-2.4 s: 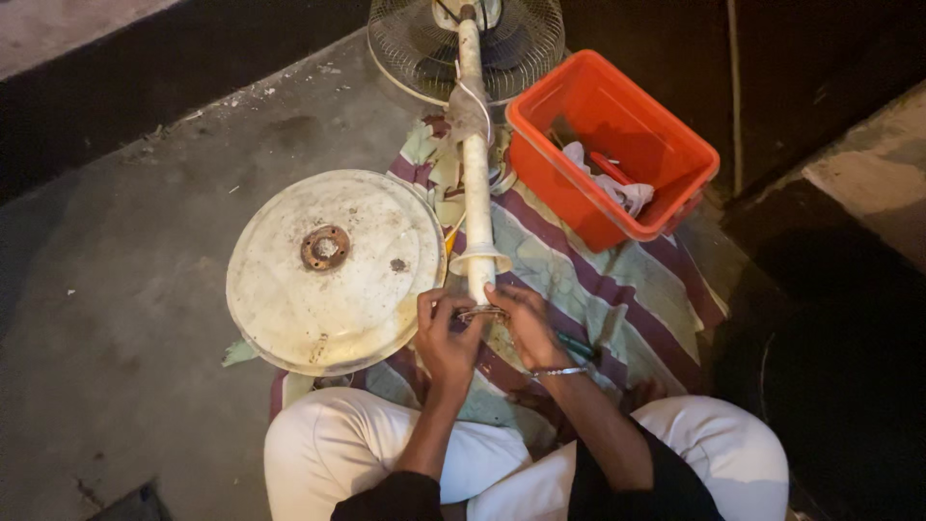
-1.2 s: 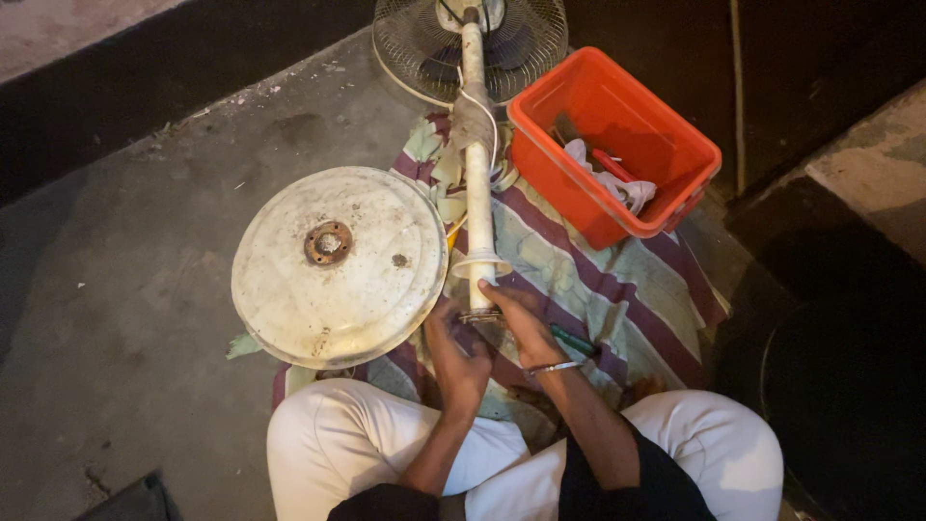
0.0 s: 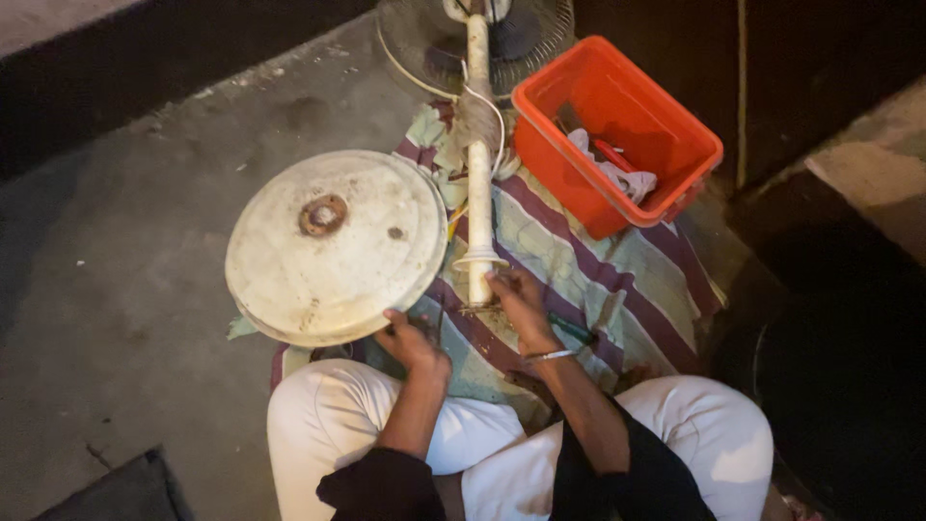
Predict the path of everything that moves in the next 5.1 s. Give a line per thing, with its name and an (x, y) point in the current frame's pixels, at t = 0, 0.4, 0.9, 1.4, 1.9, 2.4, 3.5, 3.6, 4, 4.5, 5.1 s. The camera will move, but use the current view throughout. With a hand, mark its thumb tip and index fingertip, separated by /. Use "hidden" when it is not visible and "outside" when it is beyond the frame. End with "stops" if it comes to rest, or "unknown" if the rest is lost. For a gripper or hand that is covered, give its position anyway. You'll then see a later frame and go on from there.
round cream fan base: (336, 246) (321, 243) (330, 240) (348, 239) (337, 261) (347, 256) (384, 313) (386, 307) (366, 292) (430, 302) (426, 326)
pedestal fan with white pole: (479, 116) (490, 131) (490, 131) (490, 131) (490, 131) (490, 131) (490, 131) (490, 131) (490, 131) (490, 131) (488, 121)
left hand: (393, 312)/(391, 312) (383, 293)/(340, 288) (469, 311)/(457, 294) (497, 316)/(486, 289) (507, 312)/(497, 287) (525, 335)/(522, 311) (411, 299)/(323, 330) (406, 303)/(300, 346) (293, 291)/(206, 282) (375, 302)/(373, 305) (401, 322)/(361, 321)
right hand: (491, 277)/(497, 276) (493, 279)/(509, 274) (449, 342)/(468, 307) (464, 316)/(462, 283) (485, 322)/(468, 294) (534, 309)/(536, 286) (556, 338)/(562, 326) (557, 337)/(561, 318) (527, 356)/(529, 326) (543, 293)/(553, 285) (509, 283)/(505, 288)

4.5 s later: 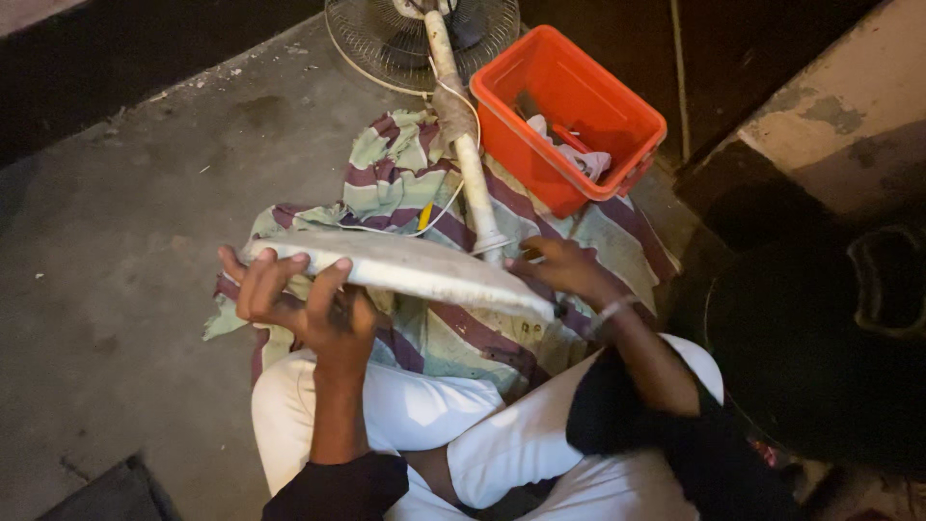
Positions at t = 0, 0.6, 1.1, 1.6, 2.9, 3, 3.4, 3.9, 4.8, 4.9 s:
round cream fan base: (401, 274) (398, 294) (394, 336) (398, 362) (360, 364) (361, 361) (365, 353) (367, 365) (378, 363) (375, 355)
pedestal fan with white pole: (456, 111) (447, 99) (434, 90) (414, 80) (397, 70) (396, 71) (394, 72) (400, 74) (395, 70) (392, 70)
left hand: (346, 275)/(343, 274) (373, 291)/(333, 292) (356, 350)/(356, 373) (388, 434)/(370, 429) (303, 459)/(284, 437) (305, 459)/(286, 438) (323, 412)/(294, 413) (295, 445)/(285, 426) (312, 450)/(307, 428) (326, 445)/(307, 415)
right hand: (513, 265)/(523, 258) (480, 258)/(478, 265) (476, 255)/(464, 245) (455, 262)/(438, 236) (429, 273)/(413, 261) (426, 273)/(410, 261) (425, 271)/(407, 259) (423, 272)/(408, 264) (424, 269)/(398, 258) (423, 273)/(398, 258)

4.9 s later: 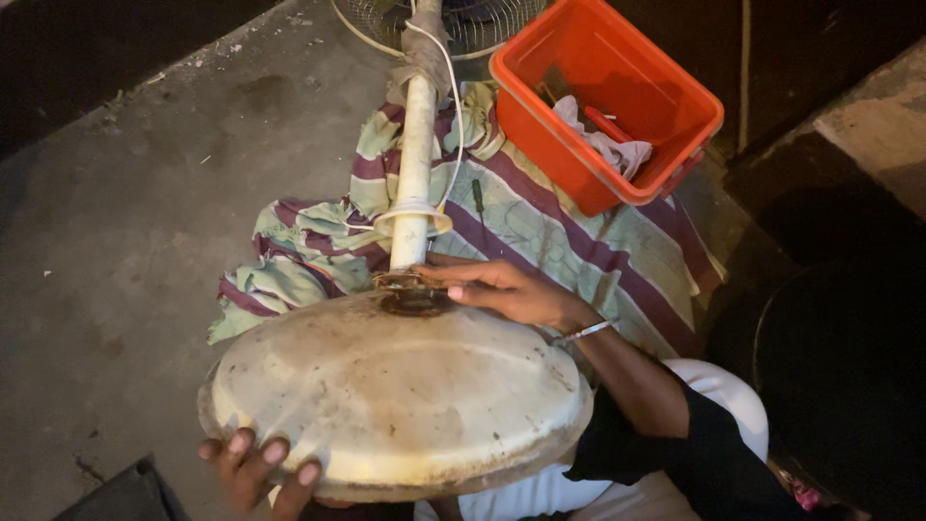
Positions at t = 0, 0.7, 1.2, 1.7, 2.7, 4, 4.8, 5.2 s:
round cream fan base: (396, 391) (414, 340) (428, 345) (419, 330) (436, 327) (424, 322) (418, 321) (411, 324)
pedestal fan with white pole: (424, 61) (430, 73) (441, 78) (440, 78) (433, 79) (434, 72) stops
left hand: (343, 495)/(321, 462) (349, 342)/(340, 371) (349, 314)/(336, 336) (384, 308)/(296, 325) (410, 314)/(394, 302) (431, 307)/(386, 295) (442, 307)/(383, 294) (444, 310)/(387, 299)
right hand: (452, 295)/(423, 274) (467, 277)/(426, 278) (472, 296)/(428, 282) (469, 296)/(425, 283) (451, 291)/(427, 285) (469, 292)/(455, 284) (458, 298)/(453, 286) (460, 295)/(450, 284)

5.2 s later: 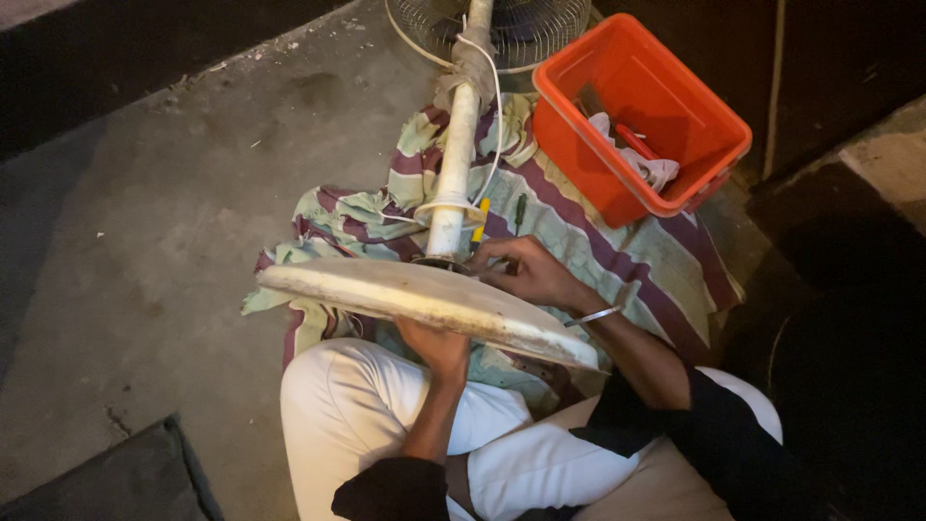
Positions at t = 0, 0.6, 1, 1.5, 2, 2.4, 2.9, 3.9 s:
round cream fan base: (431, 307) (432, 308) (428, 308) (424, 305) (432, 308) (439, 301) (422, 296) (396, 346)
left hand: (464, 296)/(411, 282) (466, 299)/(411, 282) (464, 315)/(430, 291) (455, 308)/(413, 285) (440, 301)/(388, 305) (441, 287)/(384, 297) (430, 280)/(353, 289) (315, 366)/(290, 347)
right hand: (481, 281)/(473, 270) (476, 280)/(469, 268) (477, 277)/(470, 271) (479, 278)/(469, 270) (474, 281)/(462, 269) (471, 278)/(457, 265) (468, 280)/(457, 269) (466, 281)/(455, 274)

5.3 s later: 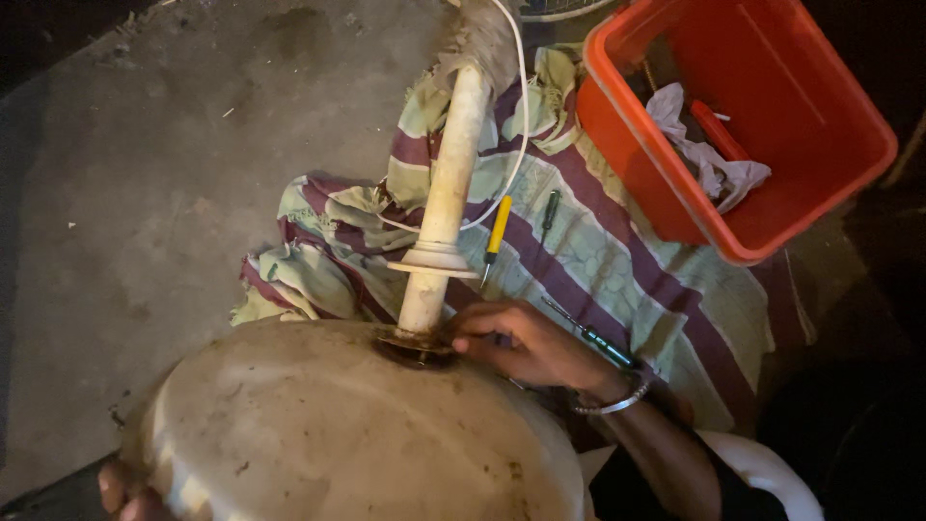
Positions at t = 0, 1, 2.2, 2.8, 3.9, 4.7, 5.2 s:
round cream fan base: hidden (401, 397) (441, 363) (446, 372) (459, 374) (477, 365) (472, 382)
pedestal fan with white pole: (476, 43) (480, 85) (480, 97) (493, 71) (496, 76) (493, 69) (495, 64)
right hand: (457, 349)/(450, 345) (488, 334)/(447, 330) (437, 337)/(409, 312) (466, 307)/(427, 293) (444, 316)/(436, 308) (466, 318)/(434, 309) (466, 320)/(441, 309)

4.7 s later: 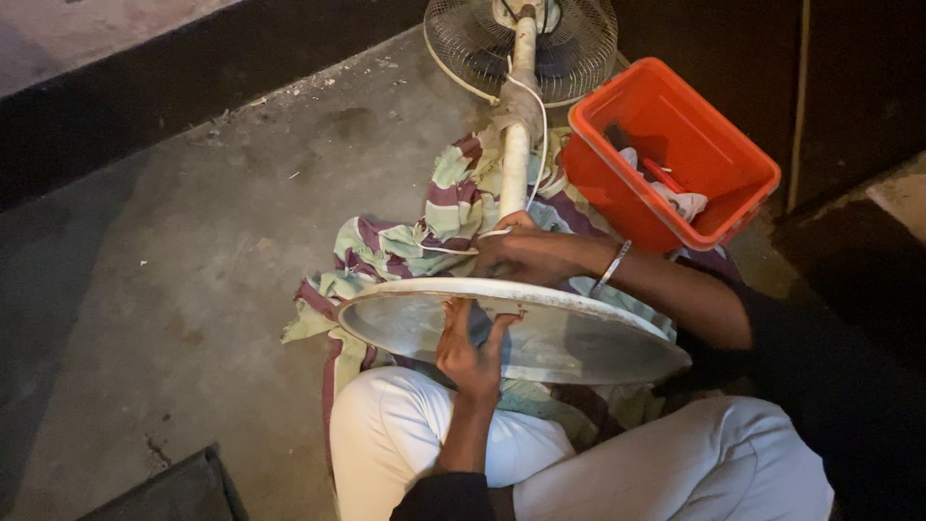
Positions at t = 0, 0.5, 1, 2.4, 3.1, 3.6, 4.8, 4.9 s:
round cream fan base: (512, 330) (515, 324) (518, 324) (527, 318) (530, 316) (527, 321) (516, 324) (518, 324)
pedestal fan with white pole: (519, 109) (521, 105) (518, 105) (518, 99) (531, 93) (531, 96) (521, 103) (524, 103)
left hand: (507, 314)/(467, 300) (416, 294)/(337, 319) (410, 290)/(360, 303) (419, 278)/(365, 293) (418, 278)/(367, 292) (412, 281)/(366, 294) (479, 300)/(342, 305) (480, 300)/(346, 300)
right hand: (502, 289)/(477, 283) (503, 290)/(483, 283) (505, 287)/(488, 279) (521, 287)/(501, 272) (511, 279)/(494, 266) (513, 273)/(495, 265) (535, 300)/(519, 297) (532, 298)/(516, 297)

